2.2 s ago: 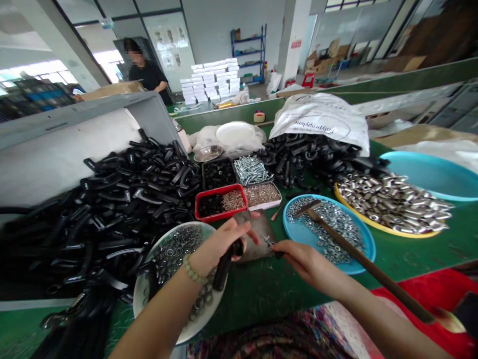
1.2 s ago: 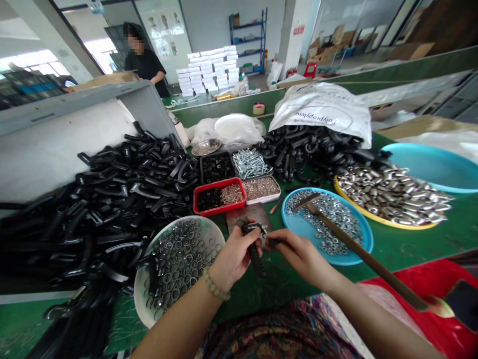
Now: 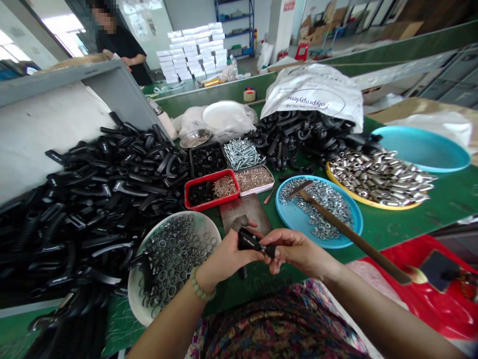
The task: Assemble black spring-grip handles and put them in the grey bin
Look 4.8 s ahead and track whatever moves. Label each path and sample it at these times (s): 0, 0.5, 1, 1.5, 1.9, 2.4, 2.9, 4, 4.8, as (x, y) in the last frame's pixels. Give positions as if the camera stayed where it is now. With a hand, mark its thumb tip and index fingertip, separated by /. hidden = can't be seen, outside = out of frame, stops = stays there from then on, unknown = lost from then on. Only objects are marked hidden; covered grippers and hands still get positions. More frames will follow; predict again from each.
black grip handle with adjuster slot: (247, 242) (248, 242) (243, 235) (245, 223) (246, 219) (246, 219) (246, 218) (243, 219) (246, 227)
wooden-handled hammer: (345, 230) (345, 230) (345, 230) (345, 230) (345, 230) (345, 230) (343, 223) (353, 218) (353, 218)
adjuster screw with black knob: (270, 250) (267, 249) (251, 241) hidden hidden hidden hidden hidden hidden
left hand: (264, 255)/(256, 228) (264, 252)/(252, 228) (250, 241)/(244, 230) (252, 229)/(256, 213) (246, 228)/(245, 209) (246, 227)/(243, 210) (246, 227)/(243, 212) (235, 199)/(238, 197) (253, 211)/(238, 205)
right hand: (273, 252)/(264, 243) (272, 250)/(264, 239) (253, 240)/(252, 229) (219, 184)/(219, 185) (239, 191)/(235, 193) (245, 210)/(244, 213) (311, 204)/(309, 198) (347, 178)/(353, 180) (337, 192)/(337, 192)

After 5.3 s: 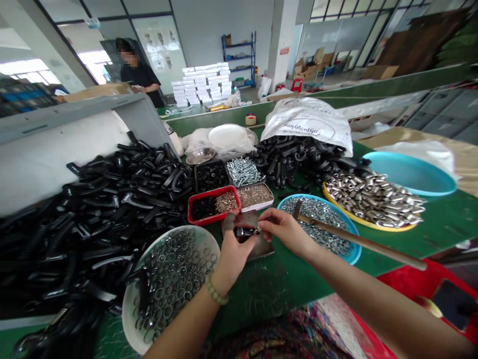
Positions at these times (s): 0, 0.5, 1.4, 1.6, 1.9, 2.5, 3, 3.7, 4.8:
black grip handle with adjuster slot: (242, 235) (243, 234) (250, 254) (246, 265) (239, 275) (224, 238) (236, 244) (236, 244) (250, 246)
black grip handle with curved head: hidden hidden (284, 199) (272, 248) (287, 266) (244, 226) (234, 228) (234, 228) (246, 225)
wooden-handled hammer: (350, 236) (350, 236) (350, 236) (350, 236) (350, 236) (350, 236) (350, 236) (350, 236) (307, 245)
silver coil spring: (254, 230) (252, 227) (240, 224) (243, 229) (246, 237) (238, 230) (254, 233) stops
left hand: (256, 234)/(237, 213) (257, 233)/(254, 222) (243, 227)/(241, 235) (248, 233)/(248, 234) (250, 243)/(246, 245) (237, 236)/(236, 224) (222, 203)/(225, 203) (224, 202)/(220, 192) (243, 241)/(245, 231)
right hand: (258, 224)/(259, 224) (252, 226)/(254, 227) (276, 191)/(277, 193) (259, 219)/(261, 226) (250, 224)/(258, 241) (239, 204)/(238, 212) (227, 197)/(228, 196) (260, 222)/(257, 224) (284, 229)/(278, 223)

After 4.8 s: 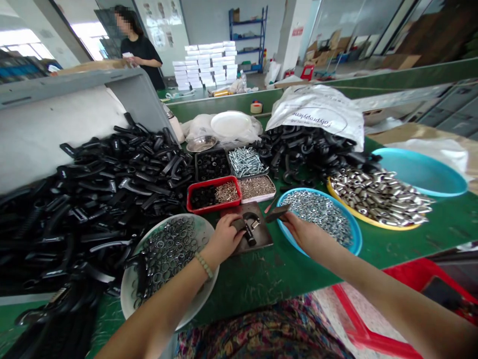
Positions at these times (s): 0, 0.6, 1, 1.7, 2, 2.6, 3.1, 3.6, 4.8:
black grip handle with adjuster slot: (249, 238) (248, 236) (243, 225) (236, 234) (236, 234) (237, 228) stops
black grip handle with curved head: (246, 217) (239, 221) (253, 229) (252, 237) stops
wooden-handled hammer: (310, 241) (286, 237) (325, 223) (336, 232) (336, 232) (336, 232) (336, 232) (336, 232) (282, 233)
silver coil spring: (255, 224) (254, 225) (253, 209) (242, 216) stops
left hand: (243, 233)/(245, 223) (240, 237)/(242, 218) (244, 226)/(247, 230) (251, 181)/(251, 185) (245, 191)/(245, 194) (240, 223)/(240, 224) (240, 227)/(242, 227) (239, 228)/(241, 228) (240, 236)/(243, 230)
right hand: (286, 224)/(280, 217) (265, 223)/(260, 215) (290, 201)/(288, 196) (259, 185)/(258, 185) (251, 204)/(249, 205) (247, 214)/(246, 217) (248, 209)/(247, 212) (246, 210)/(247, 211) (267, 220)/(258, 205)

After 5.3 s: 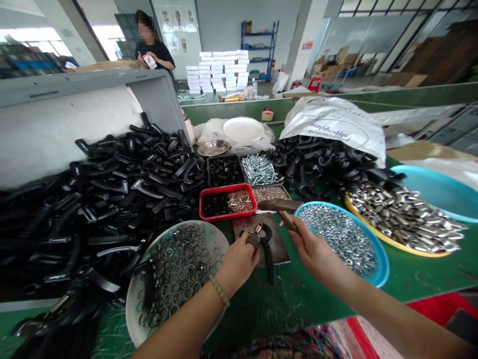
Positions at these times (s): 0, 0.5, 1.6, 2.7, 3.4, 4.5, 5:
black grip handle with adjuster slot: (255, 239) (252, 253) (255, 250) (255, 244) (259, 243) (262, 241) (262, 240)
wooden-handled hammer: (312, 249) (312, 264) (383, 265) (383, 265) (383, 265) (369, 253) (367, 254)
left hand: (257, 249)/(260, 242) (264, 194)/(260, 197) (255, 231)/(256, 231) (257, 242)/(261, 238) (263, 243)/(259, 240) (261, 243)/(264, 242) (261, 241)/(263, 243)
right hand: (287, 232)/(278, 217) (292, 248)/(282, 234) (289, 223)/(282, 222) (273, 219)/(275, 225) (307, 234)/(300, 224) (343, 230)/(342, 227) (339, 231)/(340, 234)

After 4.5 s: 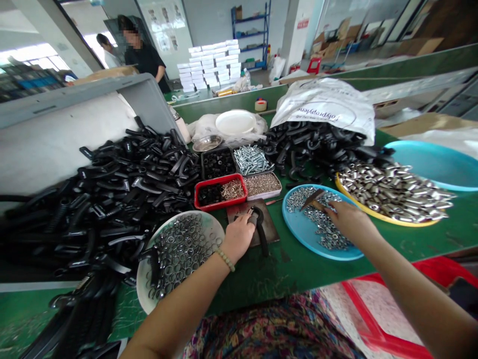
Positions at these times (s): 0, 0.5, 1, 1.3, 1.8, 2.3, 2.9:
black grip handle with adjuster slot: (251, 223) (251, 222) (245, 228) (243, 231) (242, 232) (244, 231) (265, 240)
black grip handle with curved head: (262, 235) (263, 234) (262, 235) (260, 235) (259, 235) (258, 223) (284, 237)
wooden-handled hammer: (350, 226) (348, 227) (327, 238) (288, 241) (322, 231) (354, 237) (354, 237)
left hand: (250, 225)/(254, 225) (250, 223)/(253, 226) (247, 234)/(246, 219) (240, 247)/(246, 237) (220, 206)/(220, 203) (215, 188)/(216, 189) (240, 220)/(240, 219)
right hand: (328, 209)/(329, 206) (325, 210)/(327, 212) (303, 216)/(297, 207) (268, 224)/(260, 214) (300, 212)/(296, 198) (257, 228)/(262, 227) (276, 220)/(279, 236)

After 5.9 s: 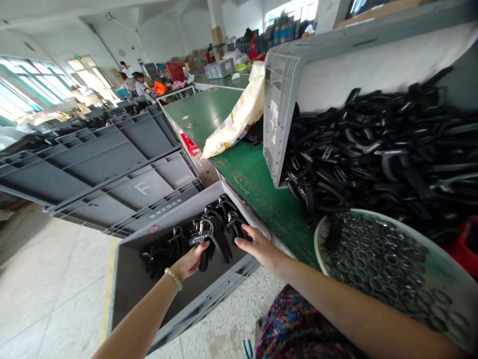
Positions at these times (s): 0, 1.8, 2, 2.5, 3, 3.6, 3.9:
right hand: (237, 240)/(240, 226) outside outside unknown

